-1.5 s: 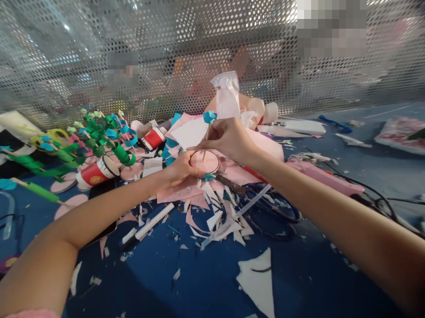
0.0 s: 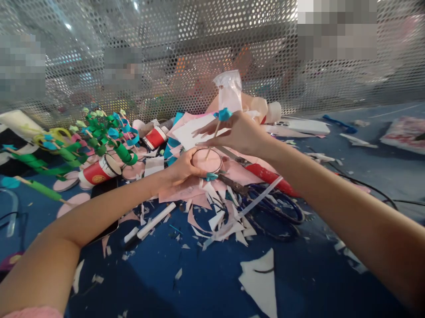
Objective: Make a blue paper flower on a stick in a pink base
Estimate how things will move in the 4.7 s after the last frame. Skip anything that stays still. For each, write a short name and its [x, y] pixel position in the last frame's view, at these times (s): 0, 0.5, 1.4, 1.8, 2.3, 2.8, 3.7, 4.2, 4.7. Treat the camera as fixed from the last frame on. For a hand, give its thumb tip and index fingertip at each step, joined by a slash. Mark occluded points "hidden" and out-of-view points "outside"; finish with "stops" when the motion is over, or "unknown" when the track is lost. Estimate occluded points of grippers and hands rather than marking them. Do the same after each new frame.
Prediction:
wooden stick with blue paper flower: [215, 133] [214, 133] [209, 133] [209, 133] [211, 132] [210, 131] [217, 117] [219, 115] [214, 117]
right hand: [197, 148]/[205, 139] [195, 142]/[210, 145] [192, 148]/[210, 146] [197, 146]/[210, 146] [199, 147]/[212, 146] [198, 146]/[209, 147] [200, 135]/[216, 135] [198, 135]/[216, 135] [199, 139]/[212, 136]

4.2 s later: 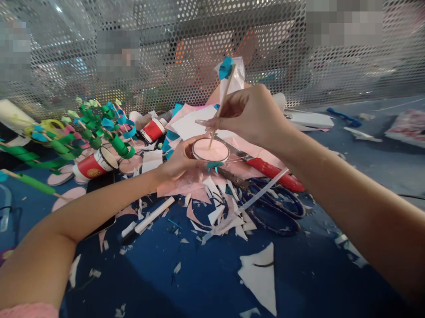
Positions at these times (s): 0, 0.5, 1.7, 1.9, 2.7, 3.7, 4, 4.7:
wooden stick with blue paper flower: [222, 103] [216, 105] [223, 103] [224, 103] [221, 105] [220, 106] [219, 110] [218, 114]

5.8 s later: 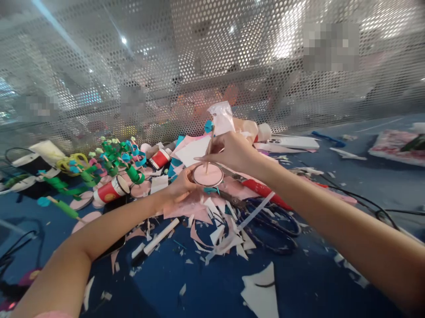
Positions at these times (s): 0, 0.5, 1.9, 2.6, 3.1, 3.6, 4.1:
wooden stick with blue paper flower: [210, 147] [210, 143] [209, 146] [208, 149] [212, 141] [186, 174] [185, 179]
round pink base: [208, 174] [208, 175] [210, 177] [209, 177] [209, 174] [189, 200] [190, 202]
left hand: [209, 191]/[208, 164] [210, 192]/[210, 162] [210, 193]/[211, 166] [211, 192]/[211, 165] [202, 187]/[210, 153] [192, 182]/[201, 146] [189, 179]/[197, 150]
right hand: [199, 160]/[207, 160] [195, 160]/[208, 160] [196, 158]/[201, 157] [193, 158]/[203, 160] [198, 150]/[205, 149] [176, 183]/[180, 183] [175, 188]/[181, 186]

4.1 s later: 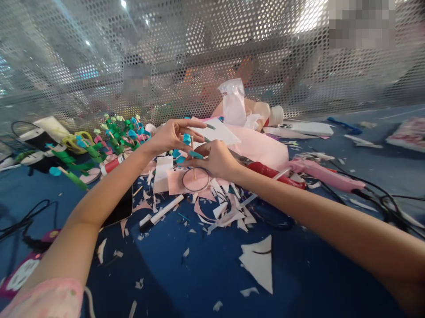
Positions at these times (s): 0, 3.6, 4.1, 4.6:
long white foam sheet: hidden [237, 239] [243, 208] [249, 181]
left hand: [196, 155]/[205, 127] [192, 166]/[196, 151] stops
right hand: [182, 165]/[188, 163] [263, 229]/[260, 231] unknown

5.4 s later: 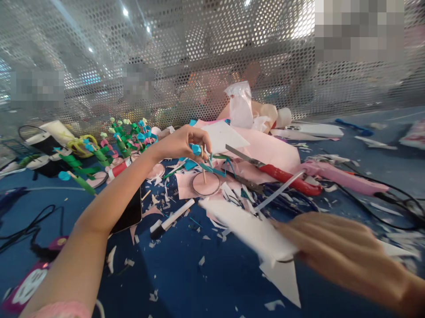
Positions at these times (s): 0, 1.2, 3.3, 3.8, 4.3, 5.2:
long white foam sheet: [249, 230] [263, 208] hidden [257, 258] [267, 203] [269, 229]
right hand: [290, 227]/[272, 226] [294, 224]/[294, 238] unknown

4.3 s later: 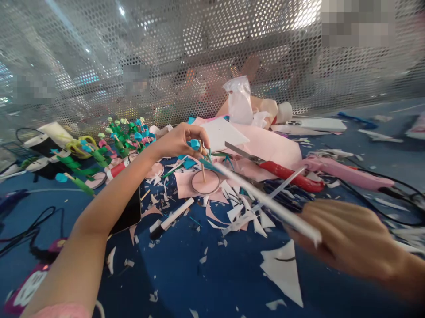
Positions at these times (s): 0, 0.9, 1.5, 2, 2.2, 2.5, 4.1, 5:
wooden stick with blue paper flower: [202, 163] [203, 162] [207, 155] [207, 158] [207, 160] stops
long white foam sheet: [266, 201] [268, 227] [267, 206] [282, 196] [271, 225] [256, 239] hidden [265, 232]
left hand: [206, 161]/[206, 151] [208, 161]/[207, 151] [214, 151]/[208, 140] [216, 153]/[209, 144] [216, 159]/[212, 148] [216, 160]/[212, 150] [215, 161]/[207, 151] [215, 160]/[208, 150]
right hand: [291, 229]/[288, 236] [296, 236]/[289, 244] [294, 224]/[293, 233] [304, 238]/[295, 235] [304, 243]/[293, 246] [301, 243]/[292, 237] unknown

